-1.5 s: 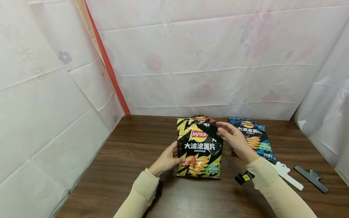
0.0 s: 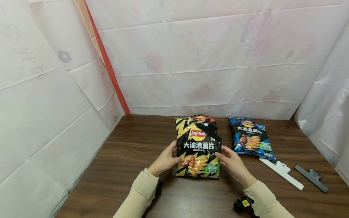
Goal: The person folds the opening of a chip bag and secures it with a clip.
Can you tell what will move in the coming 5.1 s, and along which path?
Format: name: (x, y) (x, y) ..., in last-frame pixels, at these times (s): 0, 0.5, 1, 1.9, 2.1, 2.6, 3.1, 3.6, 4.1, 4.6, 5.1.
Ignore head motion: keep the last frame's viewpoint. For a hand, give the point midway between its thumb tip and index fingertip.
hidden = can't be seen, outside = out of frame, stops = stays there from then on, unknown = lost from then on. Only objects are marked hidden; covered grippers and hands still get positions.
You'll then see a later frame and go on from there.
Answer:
yellow and black chip bag: (198, 148) (195, 147) (190, 146) (179, 142) (176, 142) (171, 140) (166, 137) (162, 135) (161, 133) (160, 131) (160, 129)
black bag clip: (207, 129) (204, 129) (199, 127) (188, 125) (186, 124) (181, 123) (176, 120) (172, 119) (170, 117) stops
left hand: (180, 149) (177, 149) (172, 149) (159, 146) (157, 145) (151, 142) (146, 139) (142, 137) (141, 134) (141, 131) (141, 129)
right hand: (211, 150) (208, 148) (202, 147) (190, 143) (188, 141) (182, 140) (178, 137) (174, 134) (172, 131) (172, 129) (171, 127)

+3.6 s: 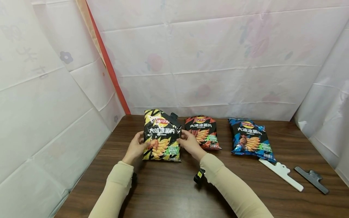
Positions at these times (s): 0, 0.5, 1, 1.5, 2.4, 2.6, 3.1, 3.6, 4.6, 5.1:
left hand: (142, 137) (141, 134) (141, 132) (141, 130) (143, 128) (143, 129) (142, 129) (142, 130) (146, 125) (157, 123)
right hand: (174, 135) (172, 132) (172, 129) (171, 128) (169, 129) (168, 128) (167, 130) (166, 131) (173, 125) (194, 121)

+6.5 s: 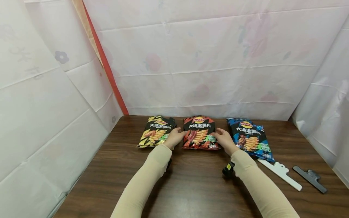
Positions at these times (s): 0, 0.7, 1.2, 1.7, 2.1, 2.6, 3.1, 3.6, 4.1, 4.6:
red and black chip bag: (200, 133) (200, 133) (200, 132) (201, 133) (201, 135) (202, 137) (202, 138) (201, 142) (202, 145) (202, 148)
left hand: (179, 129) (182, 133) (182, 133) (181, 133) (181, 134) (182, 135) (183, 137) (183, 141) (183, 144) (182, 147)
right hand: (211, 131) (210, 132) (210, 132) (211, 132) (212, 133) (213, 134) (212, 136) (212, 139) (212, 142) (213, 145)

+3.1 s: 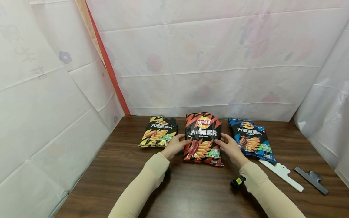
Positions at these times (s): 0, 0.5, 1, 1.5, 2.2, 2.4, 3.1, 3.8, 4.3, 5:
red and black chip bag: (203, 139) (203, 142) (203, 145) (203, 149) (203, 151) stops
left hand: (184, 137) (185, 141) (184, 144) (183, 147) (183, 150) (182, 150) (182, 151) (183, 153) (183, 153) (181, 145)
right hand: (213, 136) (213, 139) (213, 143) (214, 145) (215, 147) (215, 145) (218, 133) (216, 136) stops

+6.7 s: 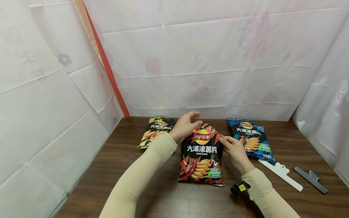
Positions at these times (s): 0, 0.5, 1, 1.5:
left hand: (198, 118) (202, 124) (201, 127) (199, 126)

